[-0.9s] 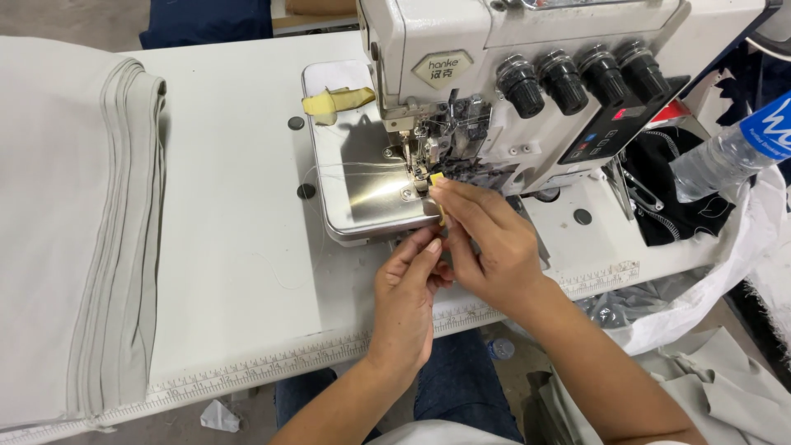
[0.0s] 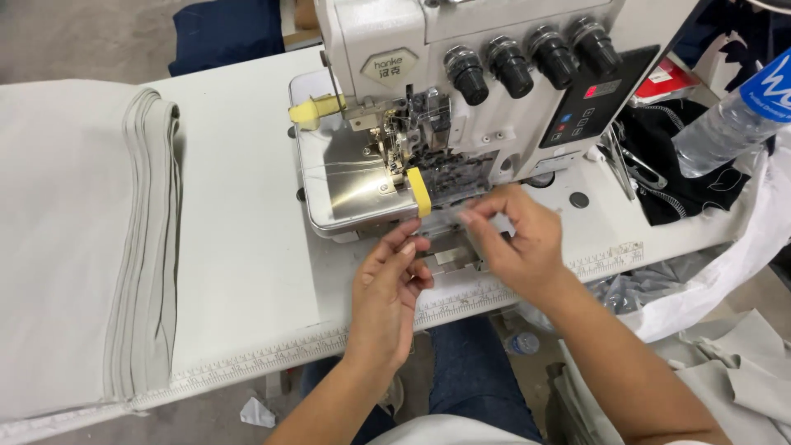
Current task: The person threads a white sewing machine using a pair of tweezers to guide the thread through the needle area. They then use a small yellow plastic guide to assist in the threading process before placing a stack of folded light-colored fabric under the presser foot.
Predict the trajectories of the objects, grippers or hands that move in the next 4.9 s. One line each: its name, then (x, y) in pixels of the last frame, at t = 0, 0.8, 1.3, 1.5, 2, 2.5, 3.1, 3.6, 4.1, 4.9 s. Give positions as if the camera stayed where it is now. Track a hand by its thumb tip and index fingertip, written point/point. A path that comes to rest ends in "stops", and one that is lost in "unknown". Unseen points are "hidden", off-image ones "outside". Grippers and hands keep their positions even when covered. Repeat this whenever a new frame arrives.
white hinged sewing machine cover with orange label: (501, 229) (501, 229) (501, 229) (501, 229) (501, 229) (501, 229) (501, 229) (501, 229) (513, 225) (514, 206)
left hand: (411, 249)/(418, 226) (415, 201)/(422, 190) (340, 279)/(319, 249) (336, 296)/(315, 268) (339, 300)/(321, 275) (338, 296)/(318, 274) (344, 299)/(324, 272) stops
right hand: (465, 211)/(471, 216) (452, 214)/(442, 177) (480, 217)/(487, 229) (450, 210)/(426, 186) (445, 196)/(407, 188) (628, 207)/(621, 206) (587, 246)/(613, 209) (517, 271)/(556, 201) (514, 266)/(566, 190) (515, 229)/(557, 175)

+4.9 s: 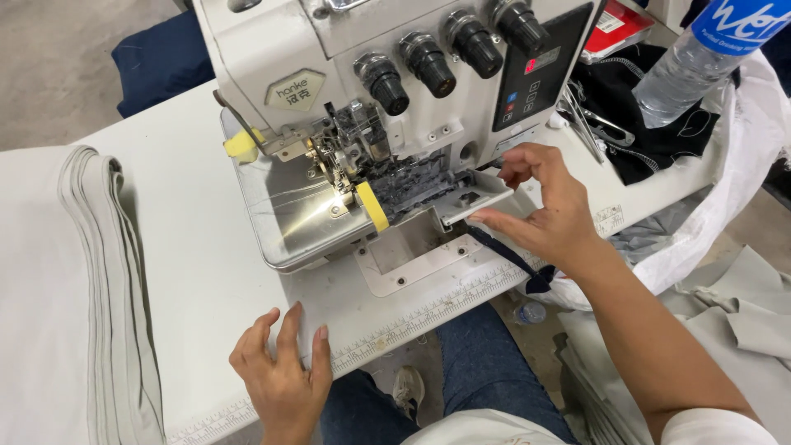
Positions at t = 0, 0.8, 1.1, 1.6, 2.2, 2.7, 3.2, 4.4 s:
white hinged sewing machine cover with orange label: (471, 198) (469, 194) (466, 200) (464, 177) (436, 167) stops
left hand: (320, 328)/(295, 307) (454, 288)/(404, 238) (430, 293)/(404, 243) (426, 279)/(410, 230) (302, 336)/(285, 310) (272, 331)/(248, 312) (280, 328)/(259, 306) (286, 336)/(270, 315)
right hand: (478, 221)/(509, 156) (477, 219)/(502, 163) (440, 242)/(514, 153) (430, 206)/(526, 141) (446, 205)/(535, 131) (487, 213)/(527, 160) (484, 219)/(511, 145) (428, 262)/(425, 224)

